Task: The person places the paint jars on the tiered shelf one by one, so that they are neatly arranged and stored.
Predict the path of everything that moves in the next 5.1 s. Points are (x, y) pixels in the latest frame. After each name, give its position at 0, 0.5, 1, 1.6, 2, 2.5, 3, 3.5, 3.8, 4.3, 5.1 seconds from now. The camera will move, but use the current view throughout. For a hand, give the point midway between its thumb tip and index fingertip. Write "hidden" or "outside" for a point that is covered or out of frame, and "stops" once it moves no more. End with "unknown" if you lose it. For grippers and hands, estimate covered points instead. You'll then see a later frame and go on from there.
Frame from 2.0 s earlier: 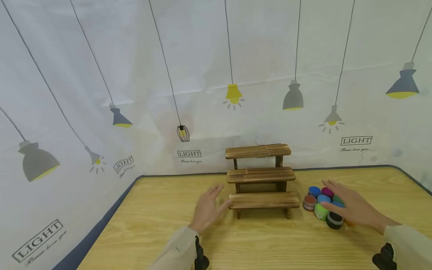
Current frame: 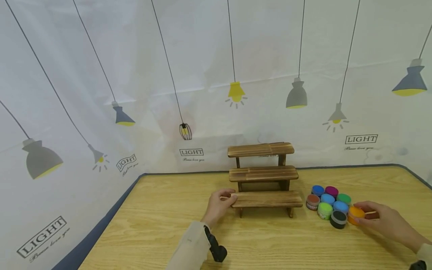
orange paint jar: (356, 216) (356, 216) (358, 214) (356, 197) (331, 184) (283, 176) (260, 161) (245, 151) (242, 148) stops
right hand: (347, 209) (345, 210) (347, 208) (344, 192) (322, 180) (278, 172) (256, 159) (243, 149) (239, 145) stops

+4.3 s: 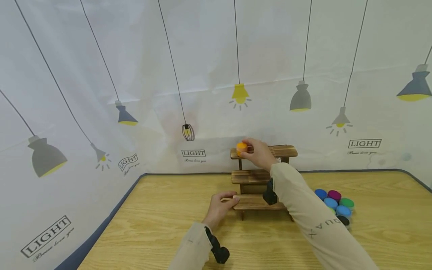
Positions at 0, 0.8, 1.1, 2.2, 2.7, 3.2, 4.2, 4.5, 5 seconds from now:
right hand: (241, 147) (240, 148) (242, 147) (274, 159) (305, 175) (327, 196) (333, 216) stops

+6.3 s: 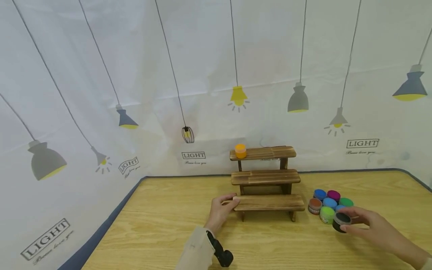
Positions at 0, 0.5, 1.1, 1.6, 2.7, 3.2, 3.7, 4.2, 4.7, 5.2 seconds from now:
black paint jar: (342, 222) (326, 204) (291, 181) (270, 163) (263, 150) stops
right hand: (334, 213) (320, 197) (285, 176) (266, 159) (260, 147) (260, 147) (260, 148) (261, 145) (272, 141) (279, 152)

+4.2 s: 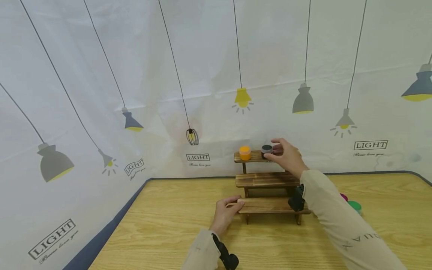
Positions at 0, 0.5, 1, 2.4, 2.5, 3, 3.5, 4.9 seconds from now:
right hand: (266, 147) (277, 143) (284, 154) (345, 197) (347, 198) (348, 202) stops

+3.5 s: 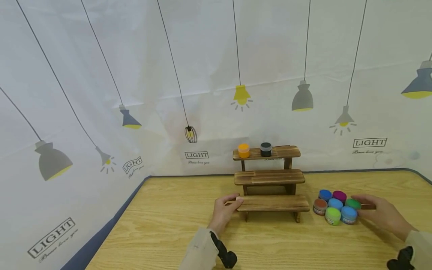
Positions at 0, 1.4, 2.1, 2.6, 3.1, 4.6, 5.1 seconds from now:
emerald green paint jar: (353, 205) (361, 208) (352, 188) (323, 177) (303, 159) (289, 147) (289, 147)
right hand: (346, 200) (348, 200) (340, 184) (314, 172) (297, 155) (284, 145) (283, 145)

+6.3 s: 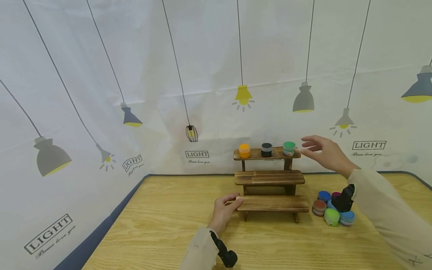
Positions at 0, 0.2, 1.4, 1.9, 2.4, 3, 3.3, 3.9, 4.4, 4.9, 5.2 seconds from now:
light blue paint jar: (347, 218) (347, 218) (347, 218) (347, 217) (347, 217) (348, 217) (350, 217) (338, 204) (304, 196) (268, 180) (258, 175)
right hand: (297, 144) (302, 147) (337, 199) (337, 210) (337, 211) (337, 211) (339, 209) (328, 196) (298, 190) (264, 176) (254, 172)

